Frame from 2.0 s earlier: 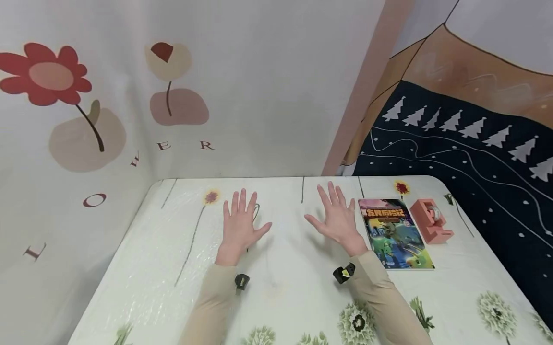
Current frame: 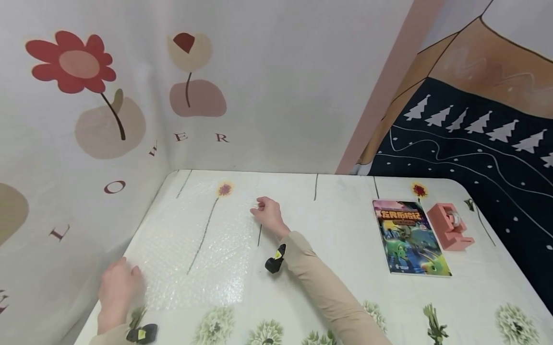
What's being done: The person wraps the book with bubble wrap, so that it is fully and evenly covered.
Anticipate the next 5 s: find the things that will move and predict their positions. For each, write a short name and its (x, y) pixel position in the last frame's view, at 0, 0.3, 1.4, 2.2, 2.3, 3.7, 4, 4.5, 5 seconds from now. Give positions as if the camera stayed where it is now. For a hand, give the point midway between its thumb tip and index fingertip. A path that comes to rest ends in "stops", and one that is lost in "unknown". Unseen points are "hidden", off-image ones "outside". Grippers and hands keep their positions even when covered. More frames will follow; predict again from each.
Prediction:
clear bubble wrap sheet: (195, 241) (195, 243) (200, 243) (238, 232) (243, 230) (304, 234) (310, 237) (311, 243) (311, 245)
left hand: (120, 265) (116, 267) (123, 257) (160, 238) (165, 236) (231, 215) (238, 220) (240, 227) (242, 230)
right hand: (246, 205) (246, 203) (254, 198) (297, 205) (303, 206) (365, 243) (371, 244) stops

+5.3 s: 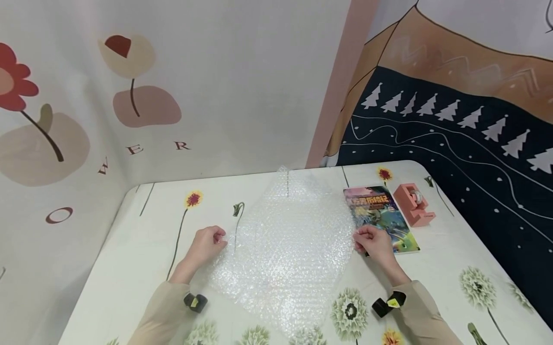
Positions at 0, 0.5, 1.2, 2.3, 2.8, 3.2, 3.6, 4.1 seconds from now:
left hand: (216, 240) (221, 241) (224, 241) (318, 238) (356, 247) (361, 246) stops
right hand: (348, 236) (353, 233) (363, 228) (396, 229) (405, 232) (404, 233) (405, 233) (410, 231)

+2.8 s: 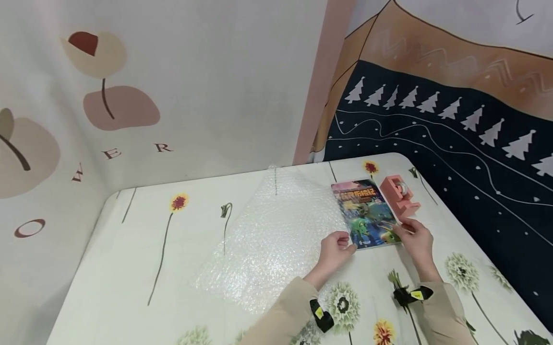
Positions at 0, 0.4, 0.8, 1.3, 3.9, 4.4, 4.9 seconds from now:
colorful paperback book: (366, 214) (366, 213) (369, 215) (377, 215) (381, 209) (340, 207) (303, 216)
left hand: (346, 241) (351, 240) (348, 239) (352, 239) (348, 239) (308, 234) (271, 242)
right hand: (392, 224) (392, 225) (392, 225) (397, 223) (408, 229) (362, 226) (324, 234)

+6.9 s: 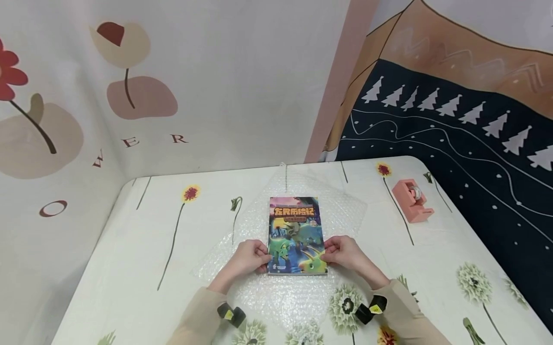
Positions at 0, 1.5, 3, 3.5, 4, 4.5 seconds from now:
left hand: (262, 258) (281, 231) (265, 231) (273, 236) (283, 235) (279, 234)
right hand: (315, 255) (296, 327) (297, 251) (295, 245) stops

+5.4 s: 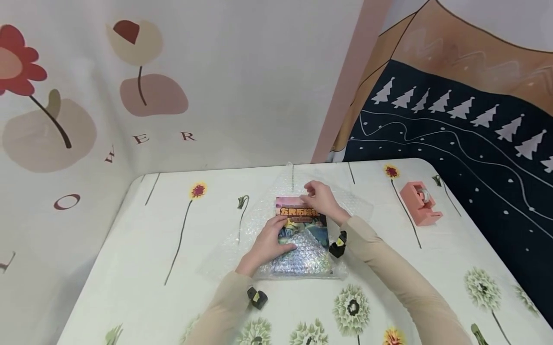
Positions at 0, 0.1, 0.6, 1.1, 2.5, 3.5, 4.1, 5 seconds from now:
right hand: (295, 192) (295, 186) (294, 174) (293, 170) (294, 204) (294, 222) (294, 230) (303, 218)

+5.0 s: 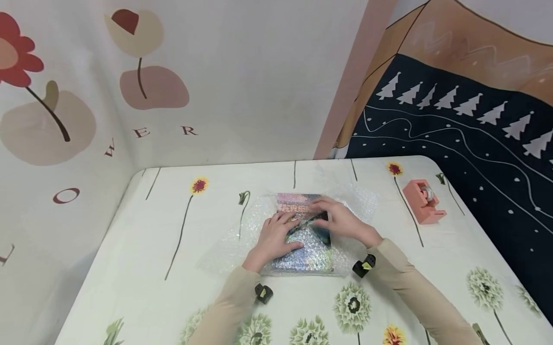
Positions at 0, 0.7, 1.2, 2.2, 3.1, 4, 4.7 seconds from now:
clear bubble wrap sheet: (295, 233) (295, 232) (293, 231) (287, 234) stops
left hand: (294, 233) (295, 233) (294, 232) (293, 233) (290, 231) (289, 231) (207, 240)
right hand: (305, 215) (361, 199) (345, 191) (294, 198) (293, 220) stops

